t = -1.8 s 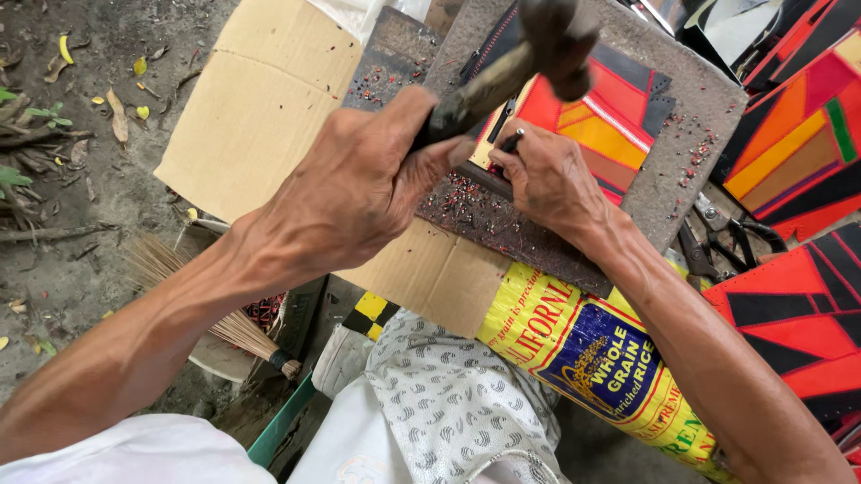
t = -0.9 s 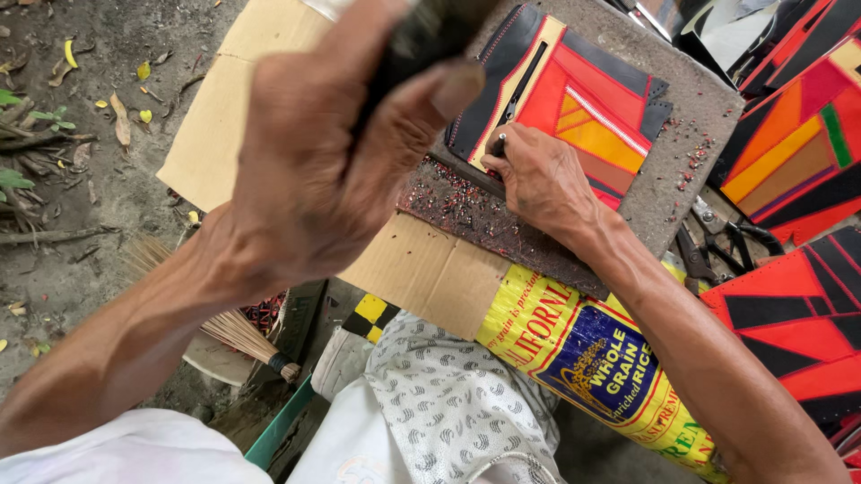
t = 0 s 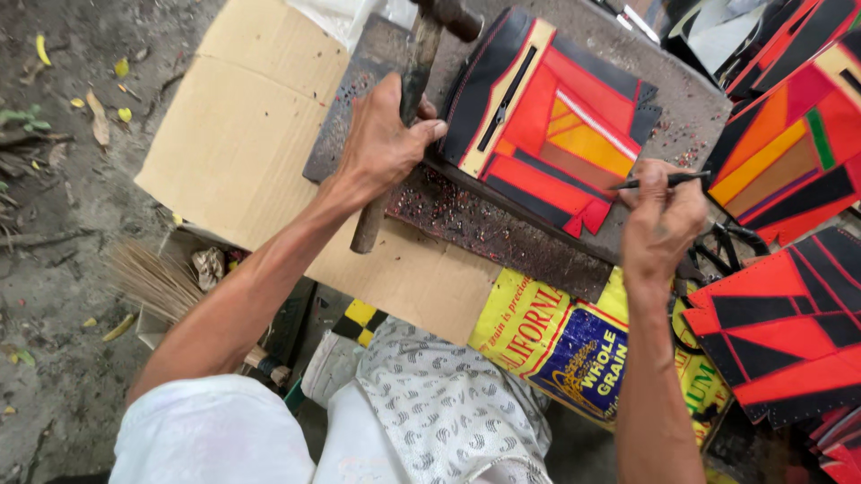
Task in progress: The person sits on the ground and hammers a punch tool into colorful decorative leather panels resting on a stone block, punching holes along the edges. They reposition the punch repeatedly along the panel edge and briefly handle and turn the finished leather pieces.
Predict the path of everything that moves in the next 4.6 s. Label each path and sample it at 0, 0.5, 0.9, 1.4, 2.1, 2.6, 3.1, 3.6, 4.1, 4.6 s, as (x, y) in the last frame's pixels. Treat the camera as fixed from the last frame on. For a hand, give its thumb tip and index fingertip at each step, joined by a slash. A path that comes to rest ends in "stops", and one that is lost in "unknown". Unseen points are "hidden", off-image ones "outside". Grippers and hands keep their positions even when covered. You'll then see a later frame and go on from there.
ball-peen hammer with wooden handle: (417, 78) (394, 54) (402, 59) (398, 44) (399, 62) (446, 124) (482, 60) (449, 104) (425, 95) (424, 92)
dark metal hole punch: (659, 180) (624, 163) (553, 155) (496, 141) (491, 133) (484, 130) (477, 127) (474, 130) (496, 130) (497, 130)
red, orange and black leather panel with zipper: (549, 124) (512, 102) (518, 95) stops
left hand: (440, 124)/(419, 110) (420, 104)/(390, 85) (425, 105)/(398, 88) (416, 74)/(383, 71) (400, 112)/(355, 116) (452, 144)/(407, 135) (464, 109)/(424, 93) (439, 129)/(402, 112) (409, 140)/(361, 144) (416, 133)/(366, 139)
right hand: (656, 157)/(643, 167) (620, 144)/(606, 155) (554, 144)/(546, 144) (482, 140)/(485, 140) (481, 135)/(485, 137) (463, 136)/(473, 134) (462, 131)/(478, 135) (458, 134)/(476, 134) (484, 133)/(488, 134) (486, 131)/(486, 133)

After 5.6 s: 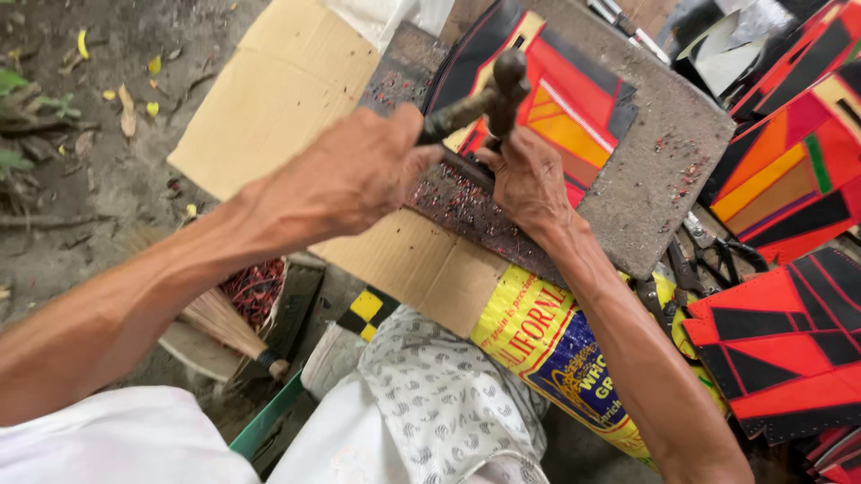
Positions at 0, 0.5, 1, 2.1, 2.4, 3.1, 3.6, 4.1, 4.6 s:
ball-peen hammer with wooden handle: (460, 116) (440, 154) (438, 148) (454, 120) (445, 158) (447, 157) (479, 112) (521, 36) (450, 157)
dark metal hole punch: (491, 144) (523, 150) (518, 151) (502, 148) (508, 152) (527, 158) (518, 154) (512, 156) (515, 160)
left hand: (435, 161)/(402, 161) (421, 185)/(393, 179) (422, 178)/(389, 179) (445, 153)/(410, 143) (425, 189)/(402, 175) (431, 190)/(406, 177) (455, 148)/(428, 145) (512, 107)/(472, 93) (437, 180)/(409, 179)
right hand: (482, 155)/(490, 145) (513, 143)/(512, 150) (512, 151)/(509, 155) (491, 158)/(499, 146) (496, 155)/(504, 154) (517, 158)/(518, 162) (505, 163)/(511, 162) (498, 166)/(508, 160) (506, 164)/(513, 158)

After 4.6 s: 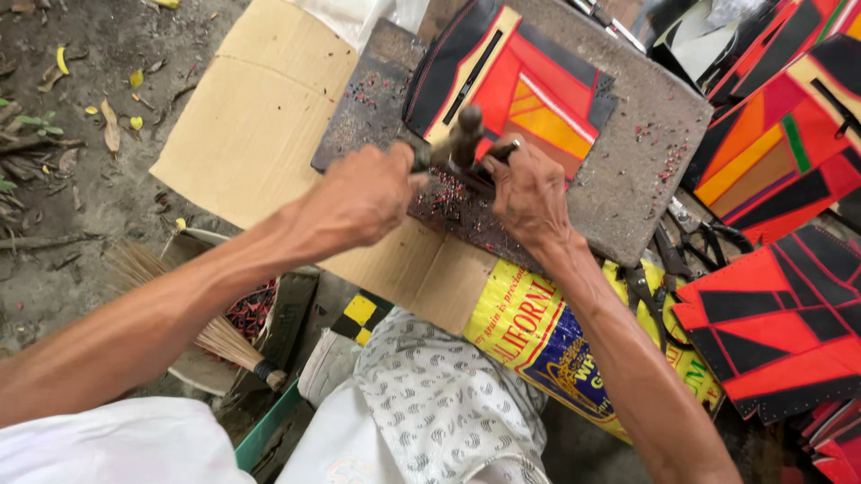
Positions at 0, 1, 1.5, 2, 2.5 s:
ball-peen hammer with wooden handle: (436, 153) (435, 154) (487, 118) (456, 133) (442, 158)
dark metal hole punch: (500, 153) (511, 158) (506, 156) (502, 160) (529, 165)
left hand: (424, 176)/(396, 177) (428, 179)/(394, 180) (470, 152)/(436, 138) (438, 167)/(403, 155) (429, 185)/(399, 179)
right hand: (492, 157)/(499, 151) (502, 159)/(506, 166) (494, 161)/(504, 158) (493, 169)/(499, 151) (523, 162)/(523, 165)

